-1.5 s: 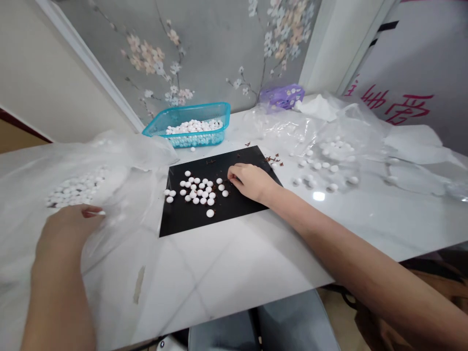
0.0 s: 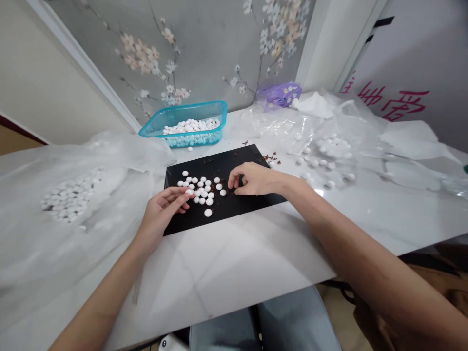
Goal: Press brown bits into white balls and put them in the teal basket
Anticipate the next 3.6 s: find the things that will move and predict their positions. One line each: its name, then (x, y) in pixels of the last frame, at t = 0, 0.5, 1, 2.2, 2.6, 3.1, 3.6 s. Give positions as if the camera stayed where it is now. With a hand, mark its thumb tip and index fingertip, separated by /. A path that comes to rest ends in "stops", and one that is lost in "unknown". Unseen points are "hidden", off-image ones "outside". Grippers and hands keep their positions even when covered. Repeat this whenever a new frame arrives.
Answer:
white ball: (189, 192) (190, 194) (196, 198) (192, 204) (191, 197) stops
small brown bit: hidden (212, 186) (200, 192) hidden hidden hidden hidden
left hand: (190, 195)/(189, 191) (190, 197)/(190, 190) (196, 200)/(196, 196) (192, 205)/(192, 206) (190, 199)/(192, 200) (193, 200)/(193, 204) (192, 196)/(192, 200)
right hand: (237, 193)/(230, 191) (209, 186)/(217, 187) (195, 187)/(204, 192) (189, 203)/(199, 198) (192, 196)/(199, 189) (196, 204)/(192, 201) (197, 205)/(195, 193)

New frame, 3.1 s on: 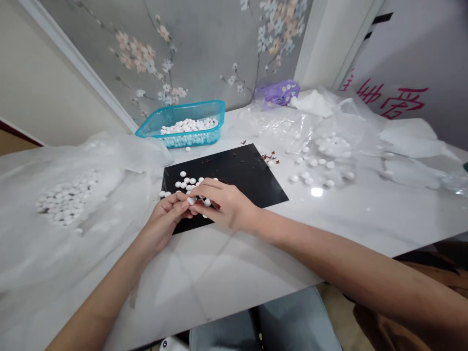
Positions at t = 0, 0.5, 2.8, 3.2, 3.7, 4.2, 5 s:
white ball: (78, 231) (78, 231) (116, 183) (202, 197) (204, 198) (201, 198) (197, 196)
left hand: (190, 202)/(190, 206) (190, 198)/(190, 202) (118, 190)/(114, 185) (202, 203)/(200, 199) (203, 200)/(200, 198) (197, 202)/(194, 196) (194, 199)/(190, 197)
right hand: (194, 205)/(189, 203) (195, 206)/(193, 194) (248, 155)/(243, 153) (237, 158)/(234, 154) (240, 156)/(231, 156) (212, 178)/(201, 171) (206, 199)/(194, 201)

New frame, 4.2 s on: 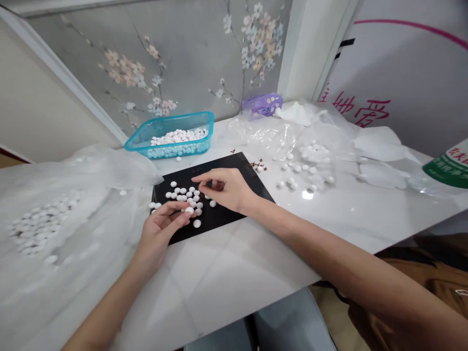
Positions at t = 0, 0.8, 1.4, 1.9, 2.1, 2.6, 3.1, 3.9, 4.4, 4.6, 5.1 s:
white ball: (189, 210) (185, 209) (179, 209) (177, 209) (176, 209) (176, 210) (180, 212) (185, 207) (183, 205) (168, 206) hidden
left hand: (188, 213)/(186, 207) (185, 210)/(181, 209) (181, 208)/(172, 219) (181, 207)/(172, 217) (180, 209)/(169, 219) (180, 207)/(167, 220) (181, 210)/(171, 214) (186, 214)/(178, 202) (183, 215)/(182, 200) (170, 208)/(166, 196) (100, 218)/(90, 225)
right hand: (202, 188)/(192, 183) (196, 210)/(185, 212) (187, 214)/(187, 216) (186, 214)/(182, 206) (184, 214)/(180, 210) (182, 215)/(183, 215) (183, 220)/(183, 214) (269, 166)/(265, 159) (257, 166)/(254, 165) (258, 161)/(253, 163) (259, 162)/(255, 161)

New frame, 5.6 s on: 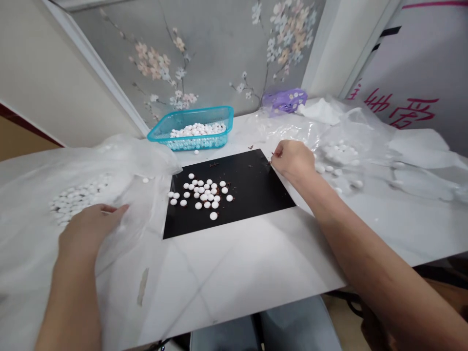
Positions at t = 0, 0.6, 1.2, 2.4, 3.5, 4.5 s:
white ball: hidden hidden (144, 189) (169, 186) (200, 201) (198, 202)
small brown bit: hidden hidden hidden (240, 156) (205, 199) (203, 201)
right hand: (278, 159)/(276, 157) (267, 166)/(261, 165) (273, 160)/(270, 158) (244, 156)/(242, 158) (203, 202)/(209, 201) (198, 208)/(211, 203)

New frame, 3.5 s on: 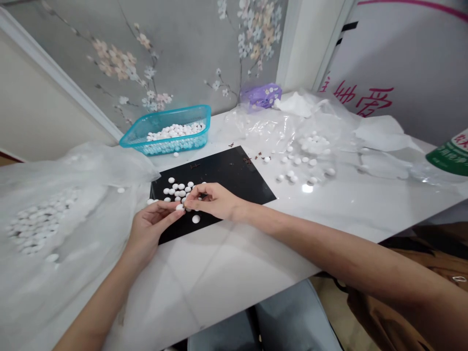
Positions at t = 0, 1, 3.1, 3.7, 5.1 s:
white ball: (53, 257) (53, 257) (56, 249) (187, 214) (182, 213)
left hand: (182, 212)/(176, 207) (181, 214)/(175, 210) (80, 236)/(55, 246) (190, 217)/(189, 214) (185, 214)/(183, 219)
right hand: (182, 209)/(189, 207) (176, 216)/(191, 208) (252, 152)/(249, 153) (194, 202)/(194, 203) (188, 217)/(183, 212)

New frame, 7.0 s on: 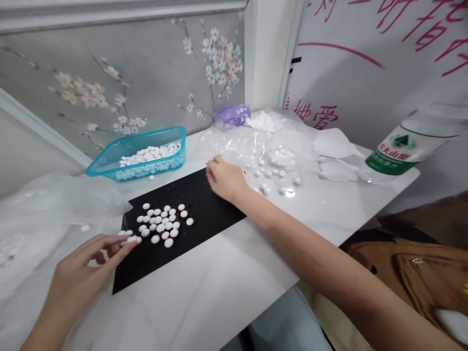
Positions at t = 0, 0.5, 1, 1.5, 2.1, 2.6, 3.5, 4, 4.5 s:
white ball: (132, 240) (133, 238) (118, 237) hidden hidden hidden hidden hidden hidden
white ball: (85, 227) (85, 227) (85, 227) (85, 231) (64, 239) (153, 235) (159, 241) (159, 241) (157, 246)
small brown bit: hidden hidden hidden (210, 168) (206, 170) (176, 207) hidden hidden hidden
left hand: (133, 244)/(131, 242) (133, 246)/(135, 235) (118, 240)/(121, 230) (99, 235)/(96, 230) (77, 239)/(69, 233) (158, 237)/(155, 232) (160, 244)/(156, 244) stops
right hand: (210, 175)/(208, 175) (242, 171)/(236, 171) (228, 162)/(225, 164) (214, 170)/(213, 169) (212, 171)/(207, 172) (181, 209)/(174, 208) (167, 246)/(154, 238) (167, 245)/(154, 243) (161, 251)/(162, 244)

